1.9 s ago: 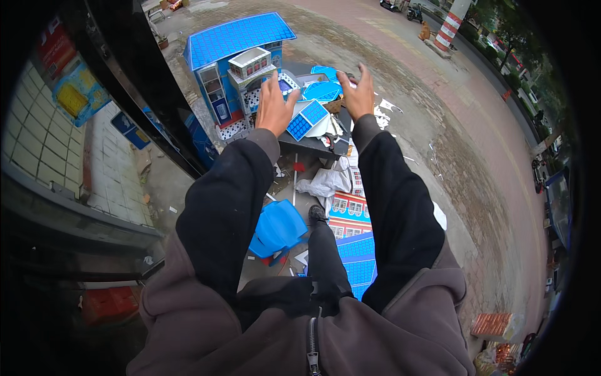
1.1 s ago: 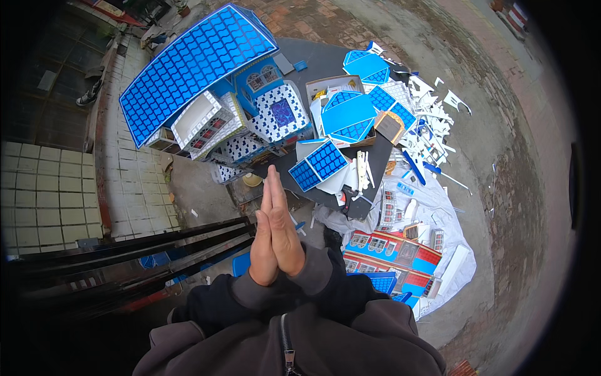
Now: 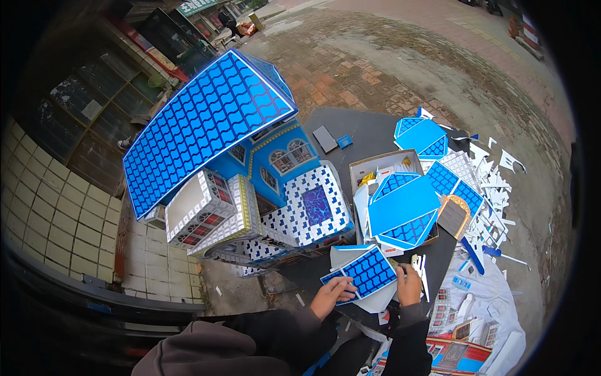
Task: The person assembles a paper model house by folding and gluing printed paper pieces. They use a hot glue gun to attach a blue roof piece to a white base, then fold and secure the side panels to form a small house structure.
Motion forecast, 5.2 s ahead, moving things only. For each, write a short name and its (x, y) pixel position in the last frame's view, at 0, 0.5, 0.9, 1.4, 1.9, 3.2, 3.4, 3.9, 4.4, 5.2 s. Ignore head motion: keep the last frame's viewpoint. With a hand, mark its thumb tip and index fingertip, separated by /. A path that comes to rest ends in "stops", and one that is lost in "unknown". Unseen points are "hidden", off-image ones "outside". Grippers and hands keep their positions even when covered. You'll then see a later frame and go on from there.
small blue-tiled paper roof piece: (362, 275) (357, 279) (365, 319) (335, 363) (333, 354) (377, 322) (362, 324) (349, 310) (336, 320) (336, 341)
left hand: (342, 281)/(351, 281) (342, 281)/(350, 279) (369, 309)/(380, 292) (340, 353)/(340, 349) (329, 327)/(329, 324) (333, 290)/(361, 289) (318, 276)/(351, 275) (356, 277)/(358, 259) (351, 290)/(357, 288) (337, 323)/(344, 324)
right hand: (398, 269)/(399, 268) (387, 278)/(388, 278) (383, 316)/(386, 317) (361, 367)/(366, 365) (354, 350)/(360, 342) (405, 350)/(414, 340) (385, 359)/(386, 355) (345, 356)/(337, 349) (350, 351)/(348, 345) (349, 328)/(352, 324)

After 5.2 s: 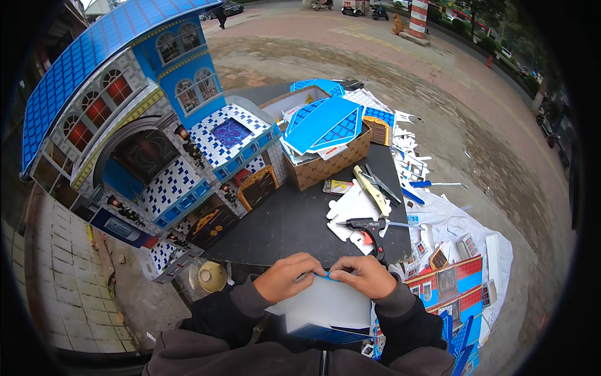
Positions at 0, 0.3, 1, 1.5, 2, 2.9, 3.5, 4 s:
small blue-tiled paper roof piece: (326, 305) (322, 311) (314, 301) (317, 298) (309, 296) (315, 306) stops
black hot glue gun: (369, 228) (369, 228) (369, 228) (369, 228) (373, 226) (347, 289) (354, 287) (372, 281)
left hand: (313, 278)/(324, 272) (319, 276)/(319, 271) (304, 268)/(301, 264) (296, 263)/(293, 255) (289, 260)/(290, 253) (298, 276)/(308, 262) stops
right hand: (332, 276)/(331, 275) (329, 275)/(332, 272) (364, 316)/(364, 293) (389, 211)/(395, 213) (384, 241)/(390, 235) (345, 305)/(349, 291) (348, 308)/(355, 291) (364, 303)/(373, 288)

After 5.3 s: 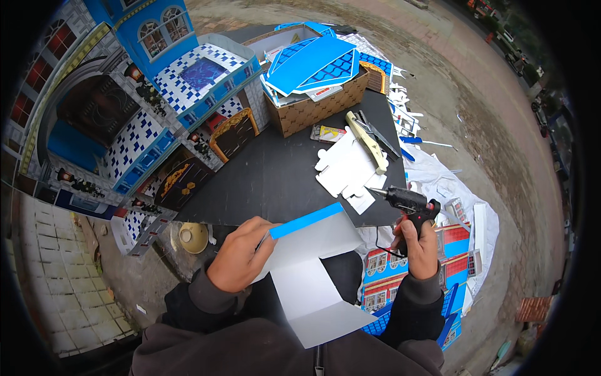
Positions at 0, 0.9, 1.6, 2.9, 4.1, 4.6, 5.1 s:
small blue-tiled paper roof piece: (305, 265) (306, 275) (312, 268) (316, 273) stops
black hot glue gun: (410, 206) (369, 182) stops
left hand: (275, 239)/(278, 234) (270, 246)/(280, 238) (274, 256)/(289, 242) (299, 259)/(299, 240) (296, 256)/(294, 244) (299, 254)/(300, 244) (297, 253)/(300, 245)
right hand: (399, 224)/(393, 228) (348, 306)/(338, 296) (347, 269)/(352, 272) (347, 280)/(353, 282) (347, 275)/(351, 283) (348, 275)/(353, 280) (352, 271)/(365, 263)

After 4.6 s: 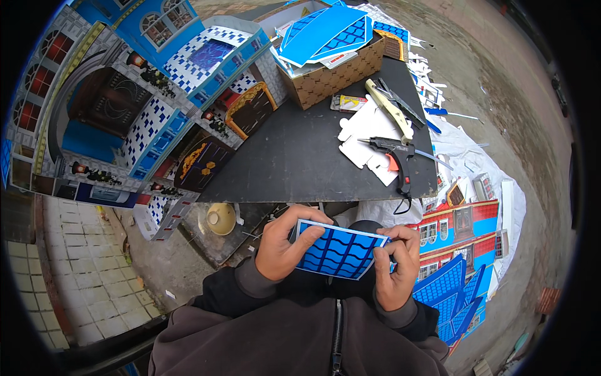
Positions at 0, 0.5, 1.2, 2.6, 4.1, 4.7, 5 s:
small blue-tiled paper roof piece: (338, 250) (337, 251) (335, 246) (335, 239) (324, 208) (321, 204) (317, 192)
left hand: (321, 229)/(323, 218) (319, 228)/(323, 219) (319, 220)/(320, 214) (310, 205)/(312, 204) (279, 165)/(300, 171) (282, 165)/(297, 168) (284, 162)/(274, 143)
right hand: (374, 251)/(379, 257) (378, 247)/(391, 238) (376, 228)/(379, 224) (385, 217)/(389, 217) (365, 207)/(369, 176) (363, 214)/(362, 174) (361, 215)/(358, 175)

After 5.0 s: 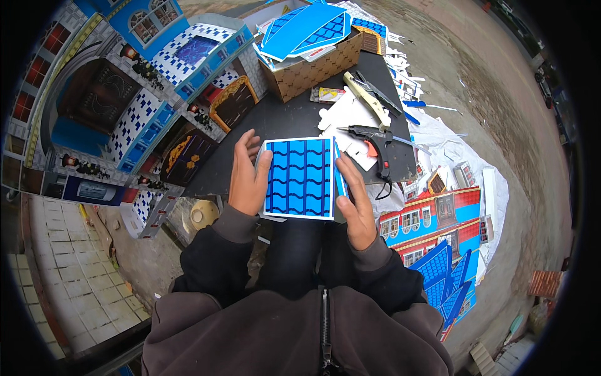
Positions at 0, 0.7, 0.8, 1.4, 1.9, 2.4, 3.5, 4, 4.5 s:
small blue-tiled paper roof piece: (300, 179) (283, 203) (283, 208) (298, 178) (288, 187) (288, 193) stops
left hand: (267, 151)/(256, 134) (250, 209)/(234, 196) (254, 211)/(245, 200) (262, 192)/(263, 164) (258, 199)/(263, 166) (258, 206)/(267, 167) (265, 212)/(269, 170) (276, 213)/(274, 172) (268, 191)/(275, 166)
right hand: (343, 197)/(339, 160) (324, 248)/(328, 193) (323, 252)/(327, 200) (344, 202)/(354, 153) (336, 231)/(338, 167) (326, 244)/(344, 177) (338, 237)/(335, 179) (345, 219)/(328, 175) (352, 197)/(338, 153)

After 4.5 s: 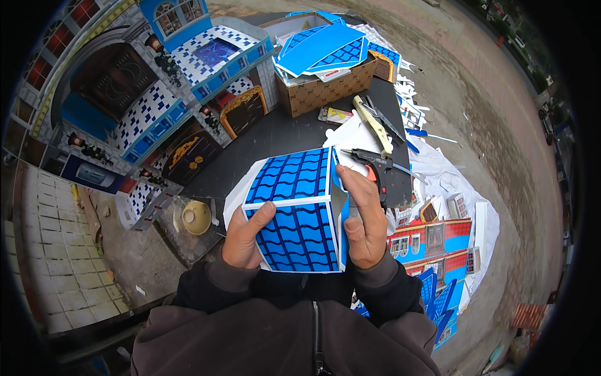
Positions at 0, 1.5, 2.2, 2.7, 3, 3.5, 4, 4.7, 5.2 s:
small blue-tiled paper roof piece: (293, 209) (284, 199) (283, 198) (285, 198) (280, 198) (285, 198) stops
black hot glue gun: (372, 162) (372, 162) (372, 162) (372, 162) (374, 164) (401, 184) (397, 190) (395, 195) (396, 207)
left hand: (270, 203)/(278, 179) (249, 205)/(270, 184) (254, 225)/(274, 192) (249, 203)/(269, 183) (255, 195)/(267, 187) (259, 222)/(269, 207) (260, 231)/(270, 218) stops
right hand: (351, 218)/(342, 175) (338, 225)/(339, 197) (338, 235)/(337, 213) (381, 199)/(385, 186) (379, 186)/(391, 176) (406, 196)/(388, 194) (389, 211)/(386, 198) (387, 219)/(388, 208) (390, 229)/(393, 213)

